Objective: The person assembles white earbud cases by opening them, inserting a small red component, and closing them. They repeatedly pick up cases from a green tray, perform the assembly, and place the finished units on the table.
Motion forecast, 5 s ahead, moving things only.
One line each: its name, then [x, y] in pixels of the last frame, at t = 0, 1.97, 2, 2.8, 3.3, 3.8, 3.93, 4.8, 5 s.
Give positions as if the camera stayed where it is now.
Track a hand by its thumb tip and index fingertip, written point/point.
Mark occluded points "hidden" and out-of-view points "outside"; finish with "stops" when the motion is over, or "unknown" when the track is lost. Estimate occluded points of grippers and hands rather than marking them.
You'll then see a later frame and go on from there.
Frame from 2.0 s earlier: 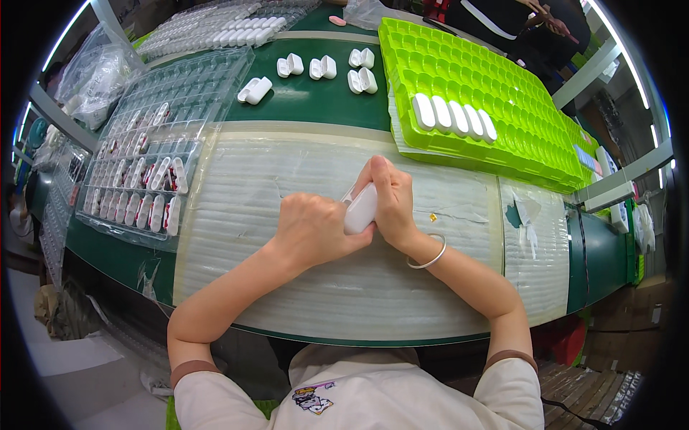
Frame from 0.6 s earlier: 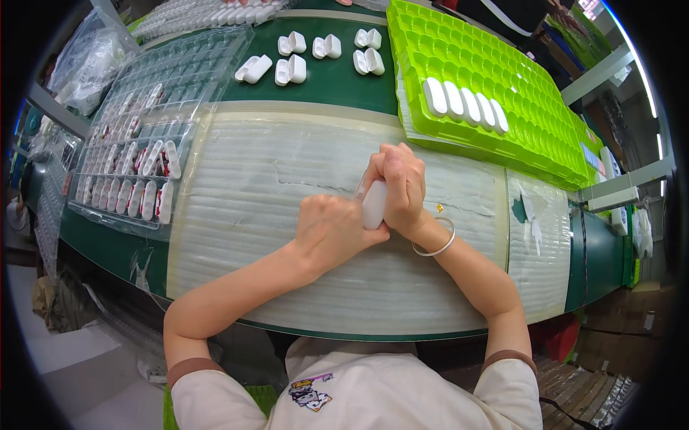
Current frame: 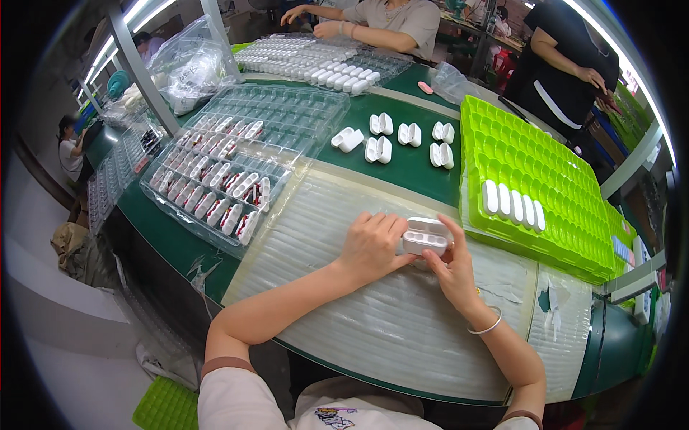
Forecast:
white earbud case: [425, 238] [421, 271] stops
left hand: [413, 254]/[401, 235] [423, 268]/[427, 246] [423, 269]/[428, 245] [420, 264]/[430, 243] [421, 263]/[427, 237] [421, 265]/[428, 241] [420, 264]/[428, 242] [418, 260]/[426, 245] [421, 272]/[429, 249]
right hand: [425, 254]/[439, 215] [421, 286]/[437, 242] [421, 286]/[437, 242] [421, 285]/[440, 239] [420, 288]/[436, 240] stops

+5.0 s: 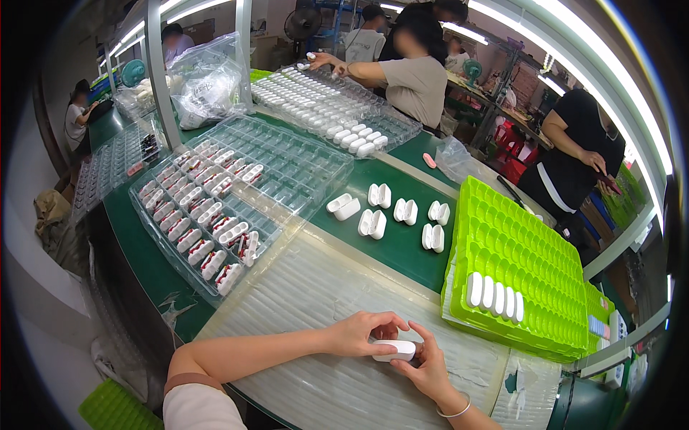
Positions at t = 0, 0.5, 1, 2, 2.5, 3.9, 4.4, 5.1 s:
white earbud case: [394, 349] [392, 349] [378, 328] [384, 328] [387, 333] [378, 328] [378, 329] [387, 332]
small pink case part: [428, 160] [428, 160] [428, 160] [446, 147] hidden [538, 237] [537, 233] [422, 177]
left hand: [395, 352]/[406, 330] [389, 356]/[403, 331] [381, 329]/[386, 309] [388, 332]/[390, 311] [390, 337]/[394, 317] [380, 330]/[384, 312] [380, 332]/[385, 313] [389, 335]/[393, 316]
right hand: [391, 363]/[411, 323] [389, 364]/[408, 323] [428, 229]/[429, 208] [463, 160]/[457, 153] [441, 184]/[446, 182] [558, 253]/[538, 236] [557, 244]/[539, 233] [423, 175]/[423, 173]

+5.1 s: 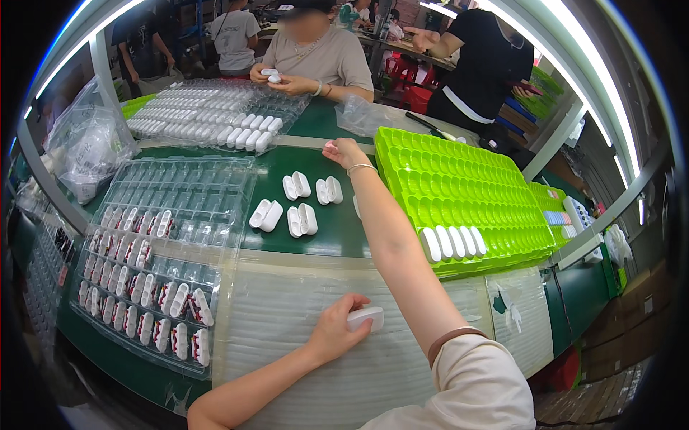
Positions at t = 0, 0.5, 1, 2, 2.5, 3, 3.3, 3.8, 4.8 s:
white earbud case: [366, 319] [367, 319] [359, 310] [355, 313] [354, 314] [355, 313] [343, 304] [362, 282] [380, 201]
green plastic tray: [461, 199] [461, 199] [461, 199] [461, 199] [461, 199] [461, 199] [461, 199] [461, 199] [494, 160]
left hand: [370, 322]/[364, 302] [372, 321]/[366, 302] [363, 310]/[355, 291] [349, 305]/[343, 289] [345, 308]/[342, 288] [352, 316]/[346, 291] [334, 300]/[334, 282] [385, 249]/[377, 251] [401, 166]/[415, 167]
right hand: [331, 142]/[329, 139] [345, 141]/[351, 131] [374, 277]/[366, 249] [364, 323]/[362, 284] [361, 322]/[359, 284] [363, 320]/[360, 282] [366, 316]/[364, 278] [532, 252]/[531, 257] [590, 218]/[588, 205]

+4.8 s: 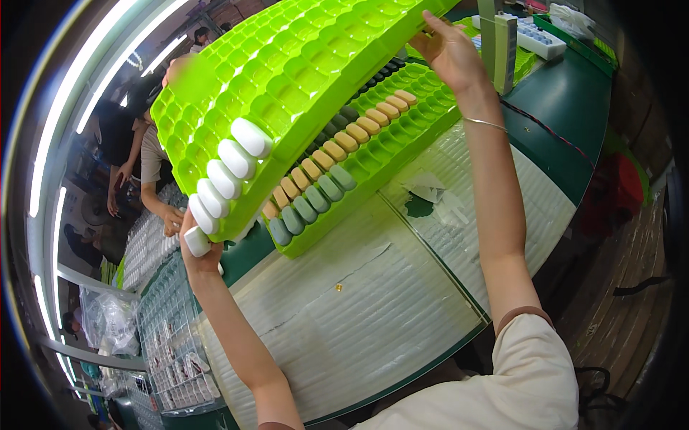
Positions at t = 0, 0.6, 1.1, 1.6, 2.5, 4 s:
white earbud case: [197, 241] [165, 260] [187, 251] [203, 248] [289, 216] [183, 408]
green plastic tray: [285, 91] [244, 114] [281, 95] [286, 93] [318, 85] [353, 110]
left hand: [189, 209]/[202, 194] [160, 238]/[165, 223] [172, 215]/[184, 205] [191, 209]/[197, 198] [277, 201]/[276, 194] [173, 407]/[161, 408]
right hand: [432, 15]/[419, 7] [438, 2]/outside [437, 7]/outside [437, 16]/[418, 10] [450, 38]/[445, 45] [441, 78]/[442, 62]

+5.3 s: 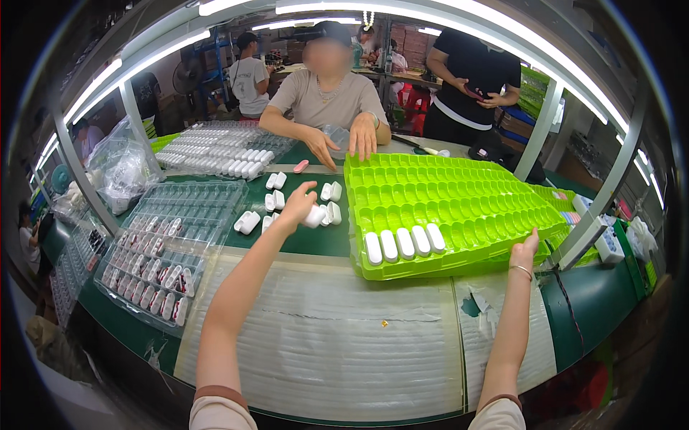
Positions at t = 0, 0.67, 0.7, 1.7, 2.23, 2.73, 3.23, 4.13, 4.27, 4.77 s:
white earbud case: [313, 216] [319, 296] [318, 296] [314, 295] [315, 294] [318, 300] [314, 302] [337, 285] [333, 284] [331, 285]
green plastic tray: [447, 210] [446, 214] [446, 214] [447, 214] [446, 214] [430, 213] stops
left hand: [314, 197]/[314, 183] [328, 267]/[336, 258] [327, 267]/[334, 258] [324, 264]/[331, 257] [324, 264]/[332, 257] [322, 266]/[329, 260] [318, 271]/[324, 268] [333, 269]/[334, 259] [324, 259]/[332, 257] [319, 264]/[331, 266]
right hand: [535, 226]/[527, 225] [535, 231]/[527, 229] [534, 231]/[526, 229] [535, 237]/[526, 238] [531, 240]/[524, 244] [499, 268]/[508, 261] [323, 328]/[328, 287] [344, 291]/[346, 266] [343, 294]/[346, 264] [340, 294]/[349, 261]

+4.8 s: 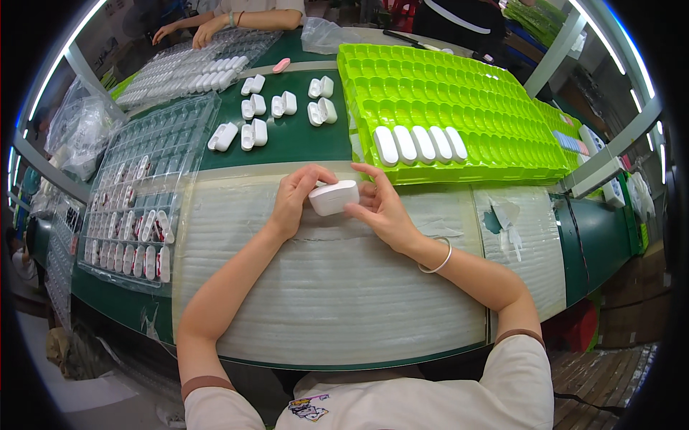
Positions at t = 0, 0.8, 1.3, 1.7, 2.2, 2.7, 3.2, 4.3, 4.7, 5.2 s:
white earbud case: [334, 197] [475, 137] [472, 145] stops
white earbud case: [254, 134] [254, 134] [254, 134] [266, 132] [289, 244] [301, 237] [315, 228] [332, 261] [332, 259] [332, 246]
white insert with red wiring: [149, 225] [149, 225] [149, 225] [149, 225] [147, 223] [232, 196] [313, 229] [330, 267] [330, 269] [331, 254]
left hand: [318, 173]/[332, 174] [330, 178]/[335, 166] [293, 139]/[281, 130] [274, 147]/[261, 134] [162, 222]/[155, 217] [240, 202]/[237, 168] [303, 240]/[302, 232] [312, 273]/[310, 268] [313, 277]/[311, 268] [317, 255]/[314, 250]
right hand: [347, 208]/[353, 166] [470, 139]/[487, 137] [475, 138]/[480, 133] [312, 198]/[316, 162] [303, 254]/[292, 234] [310, 252]/[305, 223] [312, 251]/[315, 202] [329, 315]/[295, 215] [330, 315]/[297, 213] [335, 293]/[308, 198]

